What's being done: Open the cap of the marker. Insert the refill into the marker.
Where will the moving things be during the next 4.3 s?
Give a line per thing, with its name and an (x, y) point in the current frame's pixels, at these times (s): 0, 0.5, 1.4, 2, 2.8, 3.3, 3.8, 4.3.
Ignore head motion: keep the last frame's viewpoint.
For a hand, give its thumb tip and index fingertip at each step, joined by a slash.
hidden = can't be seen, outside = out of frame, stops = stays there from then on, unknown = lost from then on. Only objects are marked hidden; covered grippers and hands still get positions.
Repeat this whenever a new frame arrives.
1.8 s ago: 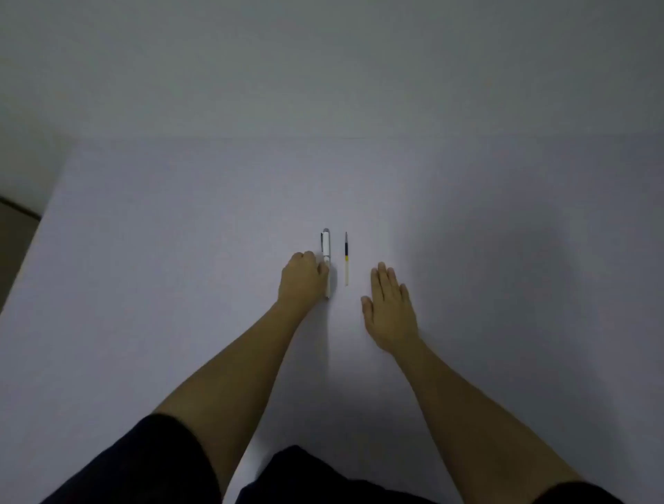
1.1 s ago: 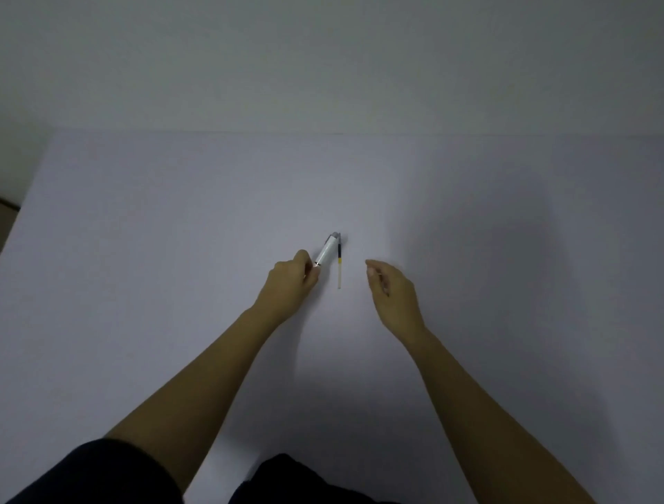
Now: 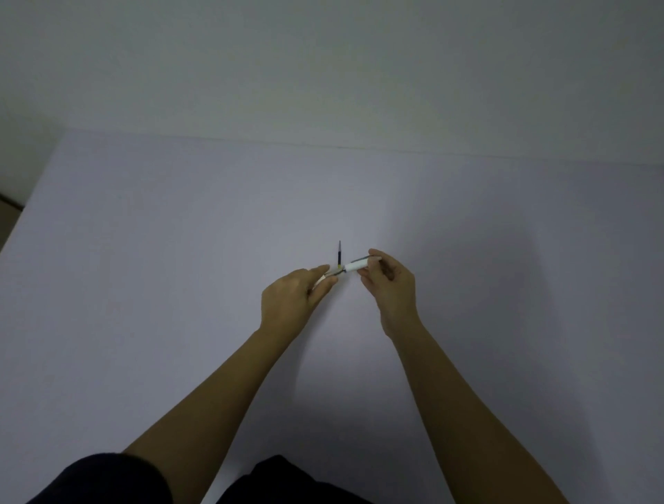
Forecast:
white pen barrel: (320, 280) (307, 278) (330, 274) (328, 272) stops
white pen cap with clip: (359, 264) (368, 290) stops
silver conical pen tip section: (336, 270) (320, 263) (347, 273) (358, 268) (357, 268) (355, 269) (356, 268) (372, 259)
left hand: (332, 277)/(325, 262) (317, 271)/(310, 258) (328, 274)/(328, 271) (329, 274)/(328, 273) (333, 272)/(334, 266) stops
right hand: (370, 260)/(366, 253) (374, 278)/(377, 274) (345, 269)/(347, 277) (344, 275)/(343, 264) (356, 258)/(354, 270) (356, 267)/(357, 265) (354, 262)/(358, 278) (364, 261)/(370, 248)

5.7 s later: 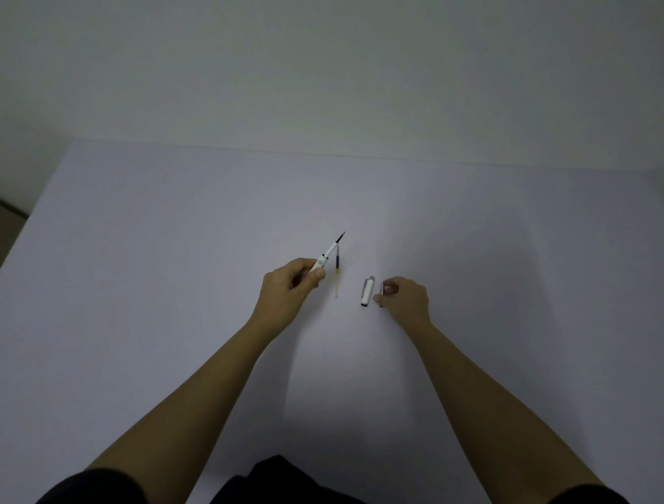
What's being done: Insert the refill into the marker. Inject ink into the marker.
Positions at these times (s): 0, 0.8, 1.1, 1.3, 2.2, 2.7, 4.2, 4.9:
white pen barrel: (316, 266) (324, 272) (306, 273) (307, 259) (297, 242) (291, 249) (321, 242) (313, 238)
white refill with black tip: (330, 249) (333, 252) (347, 248) (351, 269) (348, 280) stops
clear refill with dark ink and yellow band: (337, 270) (337, 270) (337, 270) (337, 270) (326, 260) (319, 218) (343, 271) (327, 231)
left hand: (320, 268)/(325, 270) (327, 275)/(330, 276) (310, 278)/(313, 279) (310, 262)/(313, 266) (298, 245)/(300, 246) (294, 252)/(297, 255) (323, 246)/(329, 247) (313, 241)/(319, 243)
right hand: (376, 298)/(384, 287) (337, 229)/(334, 224) (346, 219)/(352, 218) (347, 242)/(357, 244) (334, 253)/(339, 250) (341, 211)/(342, 210) (375, 251)/(371, 248) (379, 296)/(386, 291)

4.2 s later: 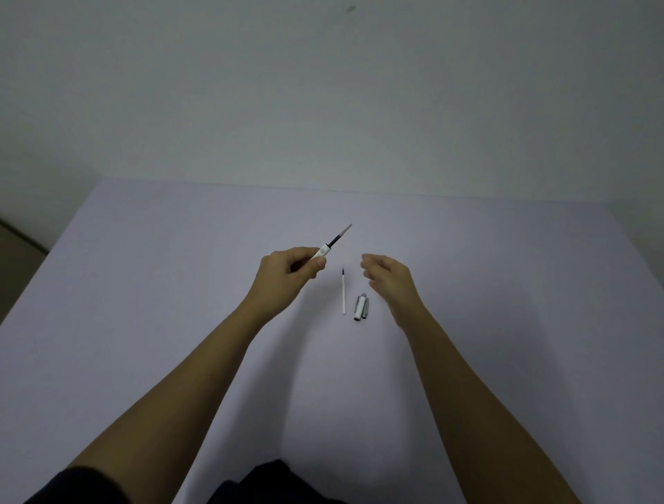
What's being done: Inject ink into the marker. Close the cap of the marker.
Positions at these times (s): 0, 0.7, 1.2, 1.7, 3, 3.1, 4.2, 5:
white pen barrel: (319, 254) (311, 252) (314, 275) (318, 280) (322, 280) (322, 280) (318, 276) (318, 275)
silver conical pen tip section: (366, 308) (373, 311) (368, 265) (370, 256) (347, 278) (347, 277) (346, 272) (353, 268)
clear refill with dark ink and yellow band: (333, 241) (323, 231) (330, 259) (338, 272) hidden hidden hidden hidden
left hand: (320, 256)/(325, 257) (312, 255)/(316, 257) (317, 278)/(322, 277) (322, 282)/(328, 280) (328, 282)/(335, 274) (327, 282)/(335, 276) (319, 278)/(328, 280) (321, 276)/(333, 276)
right hand: (365, 265)/(362, 263) (371, 311)/(377, 307) (373, 264)/(373, 261) (377, 253)/(378, 249) (350, 268)/(353, 279) (349, 265)/(351, 275) (346, 267)/(348, 266) (346, 273)/(345, 262)

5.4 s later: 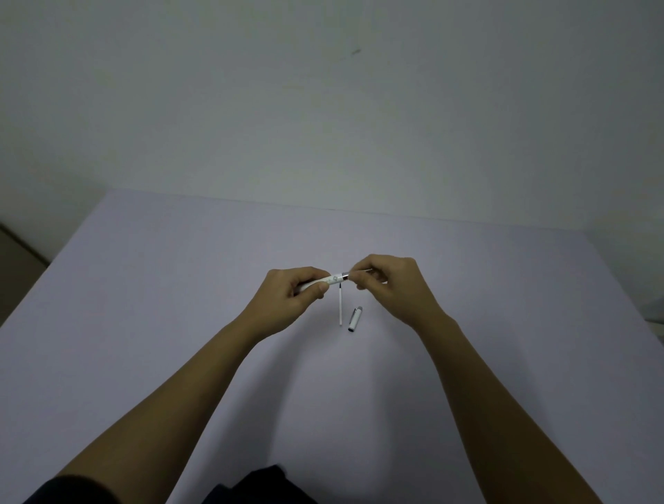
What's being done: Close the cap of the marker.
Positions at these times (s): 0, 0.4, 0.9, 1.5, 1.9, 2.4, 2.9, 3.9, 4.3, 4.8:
white pen barrel: (322, 281) (322, 281) (321, 280) (318, 273) (306, 266) (309, 269) (312, 268) (316, 258) (323, 268) (319, 294)
white pen cap with clip: (355, 319) (355, 319) (355, 319) (355, 319) (355, 319) (356, 310) (370, 234) (344, 239) (343, 244) (325, 272)
silver conical pen tip section: (352, 274) (351, 275) (354, 273) (345, 261) (333, 253) (334, 257) (338, 255) hidden hidden hidden
left hand: (324, 282)/(335, 281) (323, 283)/(333, 282) (323, 280)/(332, 279) (317, 275)/(326, 276) (306, 267)/(314, 265) (309, 271)/(316, 267) (310, 270)/(318, 268) (314, 258)/(320, 260) (324, 269)/(325, 267) (321, 296)/(314, 311)
right hand: (351, 274)/(349, 273) (350, 277)/(348, 269) (349, 281)/(346, 261) (357, 258)/(355, 243) (362, 302)/(366, 306) (359, 302)/(367, 304) (375, 226)/(381, 227) (348, 233)/(354, 222) (345, 233)/(353, 219) (356, 295)/(364, 284)

